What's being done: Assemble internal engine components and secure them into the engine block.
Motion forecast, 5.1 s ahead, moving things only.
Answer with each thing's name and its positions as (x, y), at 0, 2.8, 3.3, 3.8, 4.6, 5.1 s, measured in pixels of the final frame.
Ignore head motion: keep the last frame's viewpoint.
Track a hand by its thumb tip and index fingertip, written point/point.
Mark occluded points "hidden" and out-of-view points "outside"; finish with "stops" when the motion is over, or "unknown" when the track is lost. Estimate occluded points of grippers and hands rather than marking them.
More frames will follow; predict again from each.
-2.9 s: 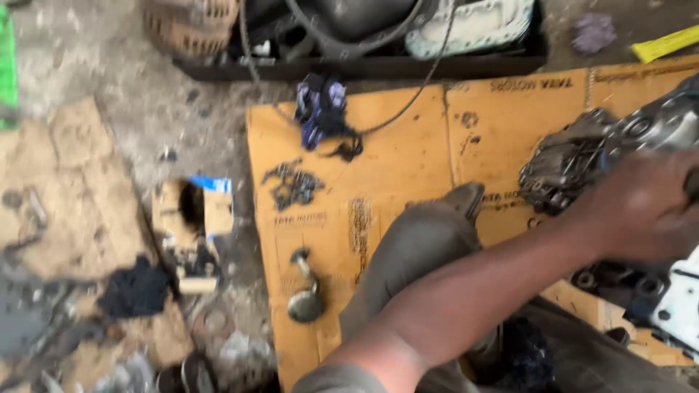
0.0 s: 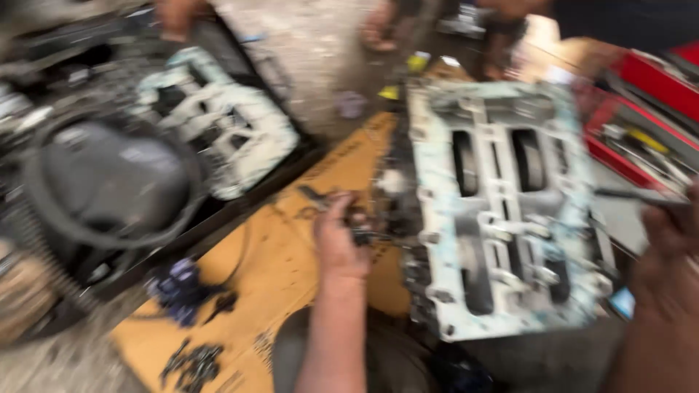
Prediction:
long dark hex bolt: (639, 196) hidden hidden (541, 125) stops
long dark hex bolt: (341, 215) (376, 191) (472, 163) (576, 133) (540, 166) (525, 177)
long dark hex bolt: (332, 213) (371, 193) (360, 183) (349, 175) (363, 204) (418, 215)
left hand: (347, 196)/(345, 195) (392, 216)/(395, 179) (436, 223)/(424, 207) (359, 187)/(365, 163) (384, 195)/(376, 189) (411, 246)/(404, 201)

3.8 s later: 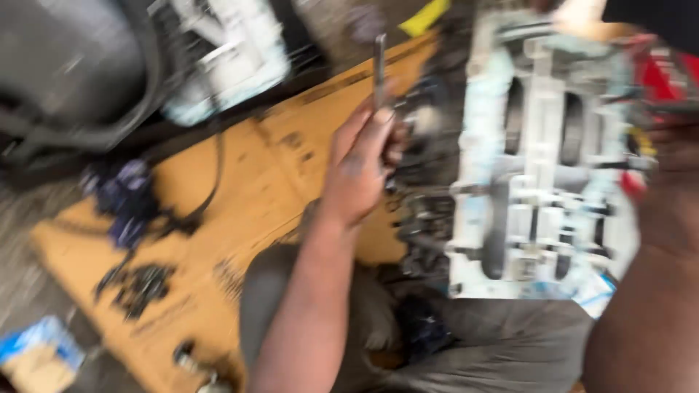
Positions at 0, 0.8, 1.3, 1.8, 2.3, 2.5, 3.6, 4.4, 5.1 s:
long dark hex bolt: (666, 108) (615, 139) (591, 149) stops
long dark hex bolt: (380, 98) (402, 139) (482, 168) (676, 54) (606, 66) hidden hidden hidden hidden
left hand: (392, 117)/(401, 87) (435, 133)/(425, 122) (479, 206)/(478, 145) (433, 121)/(427, 97) (429, 119)/(425, 101) (439, 124)/(434, 109) (449, 134)/(442, 137) (444, 134)/(435, 137) (457, 131)/(446, 130)
right hand: (693, 132)/(693, 137) (575, 153)/(595, 136) (537, 185)/(538, 157) (639, 62)/(662, 48) (604, 94)/(643, 44) (601, 77)/(629, 67) (561, 96)/(581, 115) (529, 102)/(537, 115) unknown

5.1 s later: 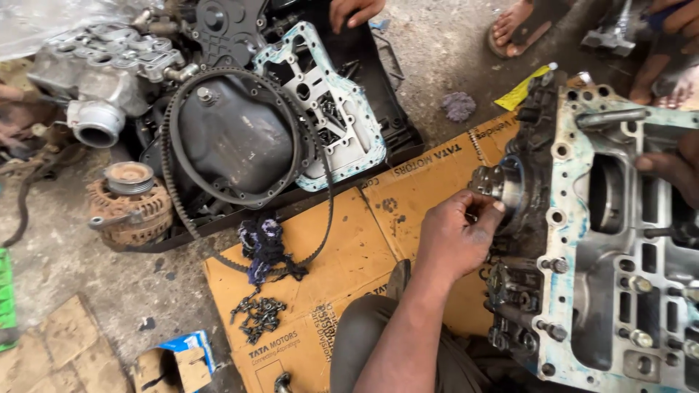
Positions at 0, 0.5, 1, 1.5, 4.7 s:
left hand: (501, 208)/(493, 207) (496, 202)/(490, 205) (501, 203)/(493, 206) (499, 203)/(492, 204) (584, 296)/(598, 267)

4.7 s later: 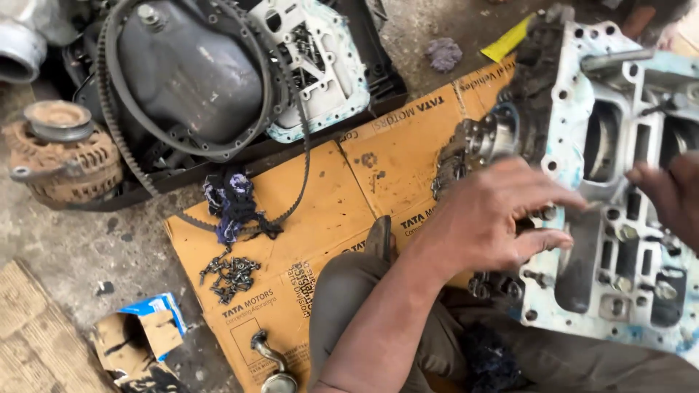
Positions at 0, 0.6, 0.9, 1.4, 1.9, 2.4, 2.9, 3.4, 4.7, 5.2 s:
small silver bolt: hidden hidden outside outside (686, 278) (608, 264) hidden hidden hidden hidden
left hand: (567, 240)/(583, 210) (550, 224)/(551, 191) (481, 203)/(493, 194) (352, 101)/(354, 74) (533, 106)/(526, 93) (511, 111)/(510, 78) (521, 133)/(526, 100) (523, 143)/(537, 114) (525, 151)/(548, 113) (530, 144)/(536, 112)
right hand: (639, 175)/(659, 184) (623, 191)/(641, 167) outside outside outside (586, 289)/(584, 265) (631, 160)/(660, 146) (605, 155)/(649, 183) (629, 158)/(651, 159) (629, 155)/(655, 146)

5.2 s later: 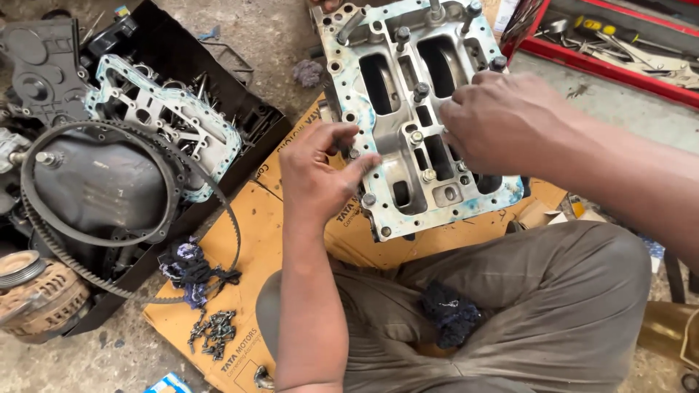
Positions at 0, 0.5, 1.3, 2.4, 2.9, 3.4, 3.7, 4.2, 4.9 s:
long dark hex bolt: hidden hidden hidden (415, 97) (315, 117) (340, 103) (335, 100) (349, 104) (338, 113)
left hand: (372, 154)/(360, 133) (394, 152)/(380, 123) (419, 135)/(414, 121) (351, 117)/(353, 91) (348, 133)/(338, 83) (369, 104)/(356, 85) (341, 110)/(345, 86) (350, 105)/(360, 85) (358, 108)/(352, 88)
right hand: (431, 132)/(453, 115) (444, 159)/(477, 135) (444, 220)/(442, 213) (439, 108)/(426, 88) (356, 126)/(355, 115) outside (678, 95)/(670, 97) (601, 111)/(597, 116) (532, 146)/(531, 152)

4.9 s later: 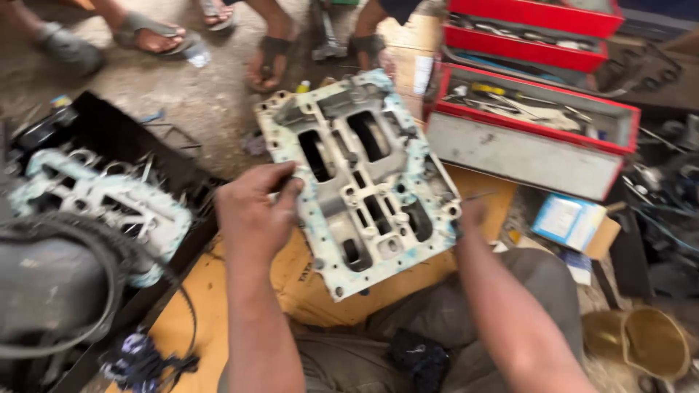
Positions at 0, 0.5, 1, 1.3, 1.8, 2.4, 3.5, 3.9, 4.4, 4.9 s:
long dark hex bolt: (476, 196) (355, 78) (272, 111) (274, 110) hidden hidden hidden hidden hidden hidden
left hand: (298, 181)/(290, 164) (295, 188)/(289, 168) (287, 199)/(281, 171) (295, 191)/(282, 173) (303, 192)/(286, 177) (293, 193)/(261, 176) (282, 194)/(277, 180) (290, 193)/(281, 180) (296, 190)/(272, 179) (297, 195)/(275, 187)
right hand: (465, 187)/(466, 192) (349, 85)/(337, 88) (250, 122)/(262, 118) (261, 141)/(277, 125) (261, 145)/(299, 128) (256, 147)/(298, 131) (254, 156)/(295, 135) (264, 149)/(296, 135) (264, 155)/(287, 132) (256, 158)/(303, 139)

